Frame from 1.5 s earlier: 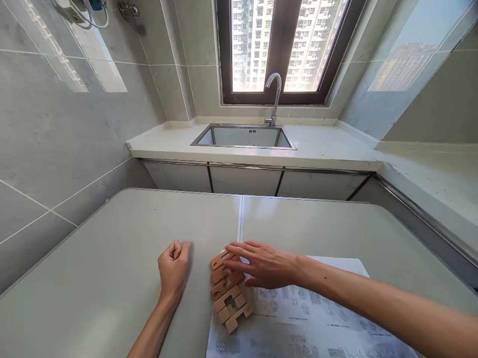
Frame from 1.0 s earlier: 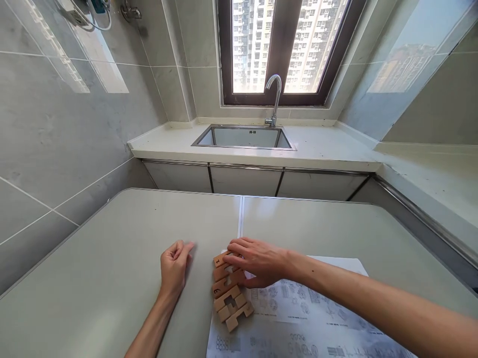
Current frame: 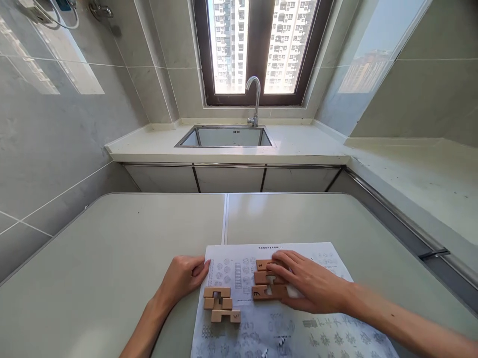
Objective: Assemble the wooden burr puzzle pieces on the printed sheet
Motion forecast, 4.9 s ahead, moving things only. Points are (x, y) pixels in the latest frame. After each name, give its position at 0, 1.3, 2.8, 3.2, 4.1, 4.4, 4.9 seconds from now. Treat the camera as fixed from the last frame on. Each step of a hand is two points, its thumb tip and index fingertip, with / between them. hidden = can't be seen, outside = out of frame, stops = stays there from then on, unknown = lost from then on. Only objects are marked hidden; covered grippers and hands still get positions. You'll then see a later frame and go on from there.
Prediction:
flat dark wooden slotted piece: (265, 265) (273, 273) (281, 267) (273, 268) (277, 267) (281, 268) (281, 268)
flat dark wooden piece marked E: (264, 277) (275, 287) (293, 283) (287, 282) (283, 287) stops
flat dark wooden piece marked C: (268, 292) (277, 303) (289, 294) stops
light wooden notched block with mark: (226, 316) (226, 292) (228, 298) stops
left hand: (208, 264)/(191, 277) (236, 294)/(239, 286) (281, 269)/(281, 278) (275, 281)/(279, 267) (277, 290)/(279, 261) (276, 294)/(284, 265) (279, 297)/(288, 267)
right hand: (283, 299)/(267, 274) (290, 309)/(277, 270) (306, 289)/(302, 296) (302, 287)/(298, 297) (286, 299)/(289, 319) stops

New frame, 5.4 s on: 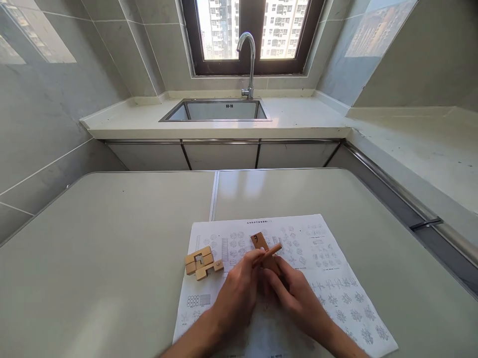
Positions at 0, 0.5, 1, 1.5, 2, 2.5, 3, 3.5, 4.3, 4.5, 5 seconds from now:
flat dark wooden slotted piece: (270, 253) (272, 256) (258, 245) (252, 242) (265, 254) (271, 258) (272, 263) (268, 272) stops
flat dark wooden piece marked E: (263, 249) (263, 249) (254, 249) (250, 248) (259, 251) (261, 255) (262, 257) (264, 259) (266, 260) (265, 260) (270, 269)
flat dark wooden piece marked C: (266, 268) (266, 273) (265, 277) (267, 276) (286, 248) (280, 249) (271, 263) (278, 264) stops
left hand: (261, 270)/(269, 253) (266, 276)/(276, 254) (251, 256)/(257, 246) (254, 258)/(252, 244) (268, 277)/(263, 255) (264, 276)/(270, 266) (272, 283)/(272, 266) (274, 284)/(256, 240) (271, 280)/(257, 240) (271, 280)/(257, 240) (275, 287)/(262, 244)
right hand: (265, 270)/(264, 281) (265, 271)/(263, 278) (267, 285)/(266, 258) (267, 287)/(262, 254) (301, 250)/(286, 240) (291, 256)/(283, 243) (279, 276)/(275, 247) (288, 269)/(278, 247) (282, 268)/(277, 249) stops

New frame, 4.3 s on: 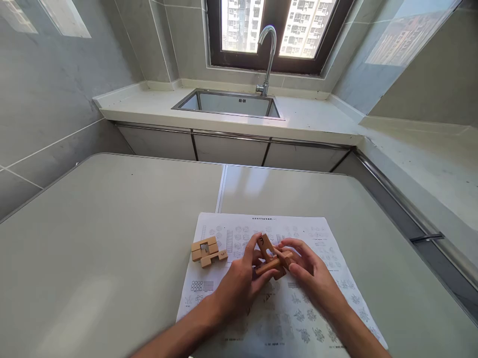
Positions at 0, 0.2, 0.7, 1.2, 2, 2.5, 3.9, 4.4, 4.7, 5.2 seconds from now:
flat dark wooden slotted piece: (270, 265) (270, 265) (269, 265) (269, 264) (268, 267) (269, 270) (279, 273) (305, 243) (314, 235) (315, 234)
flat dark wooden piece marked E: (270, 254) (269, 254) (273, 263) (273, 264) (271, 261) (272, 262) (282, 273) (302, 240) (313, 234) (314, 230)
flat dark wooden piece marked C: (282, 258) (281, 258) (282, 259) (282, 258) (282, 261) (281, 265) (285, 270) (304, 242) (312, 236) (312, 232)
left hand: (273, 273)/(263, 234) (273, 273)/(263, 234) (277, 280)/(268, 239) (279, 291)/(268, 238) (278, 287)/(266, 238) (281, 286)/(270, 241) (280, 282)/(279, 251) (270, 275)/(277, 245) (269, 280)/(280, 261) (269, 280)/(279, 272)
right hand: (287, 262)/(281, 245) (287, 264)/(283, 245) (287, 263)/(282, 246) (287, 264)/(281, 247) (288, 265)/(282, 249) (285, 273)/(279, 252) (291, 279)/(282, 252) (302, 247)/(310, 230) (308, 239)/(323, 227) (308, 238)/(321, 225)

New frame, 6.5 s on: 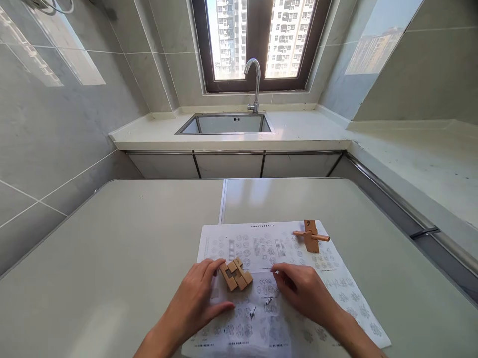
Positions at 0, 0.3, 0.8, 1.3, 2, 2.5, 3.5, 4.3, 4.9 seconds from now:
light wooden notched block: (228, 278) (230, 280) (253, 273) (249, 266) (259, 275) (259, 277) (260, 277) (249, 263) (257, 279)
light wooden notched block: (237, 275) (237, 275) (237, 275) (237, 275) (237, 275) hidden hidden (264, 274) (272, 286)
light wooden notched block with mark: (243, 271) (243, 271) (269, 270) (273, 258) (257, 273) (259, 273) (259, 273) (247, 256) (259, 268)
left hand: (227, 304)/(226, 262) (238, 297)/(234, 262) (262, 296)/(259, 255) (258, 287)/(248, 246) (266, 299)/(259, 256) (272, 306)/(261, 263) (272, 303)/(258, 264) (258, 276)/(244, 250) (266, 299)/(257, 262)
right hand: (279, 274)/(272, 277) (275, 281)/(268, 277) (269, 283)/(267, 276) (278, 270)/(278, 260) (271, 280)/(266, 274) (272, 279)/(270, 275) (273, 276)/(273, 272) (266, 281)/(263, 275) (274, 286)/(272, 270)

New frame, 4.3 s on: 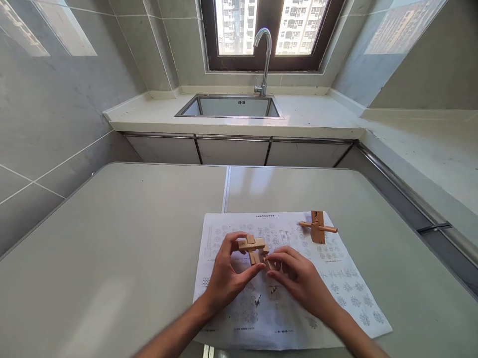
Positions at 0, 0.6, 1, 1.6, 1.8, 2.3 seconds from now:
light wooden notched block: (253, 252) (263, 267) (266, 274) (268, 275) (268, 277) (270, 281)
light wooden notched block: (267, 263) (277, 274) (276, 272) (275, 265) (272, 267) (273, 278)
light wooden notched block with mark: (252, 245) (264, 257) (267, 262) (262, 259) (261, 262) (262, 275)
left hand: (262, 264)/(249, 238) (270, 287)/(263, 251) (272, 296)/(266, 253) (274, 293)/(265, 254) (275, 298)/(267, 252) (274, 297)/(274, 262)
right hand: (270, 269)/(266, 263) (280, 276)/(276, 259) (278, 272)/(276, 260) (281, 266)/(269, 263) (276, 269)/(267, 265) (279, 264)/(284, 294)

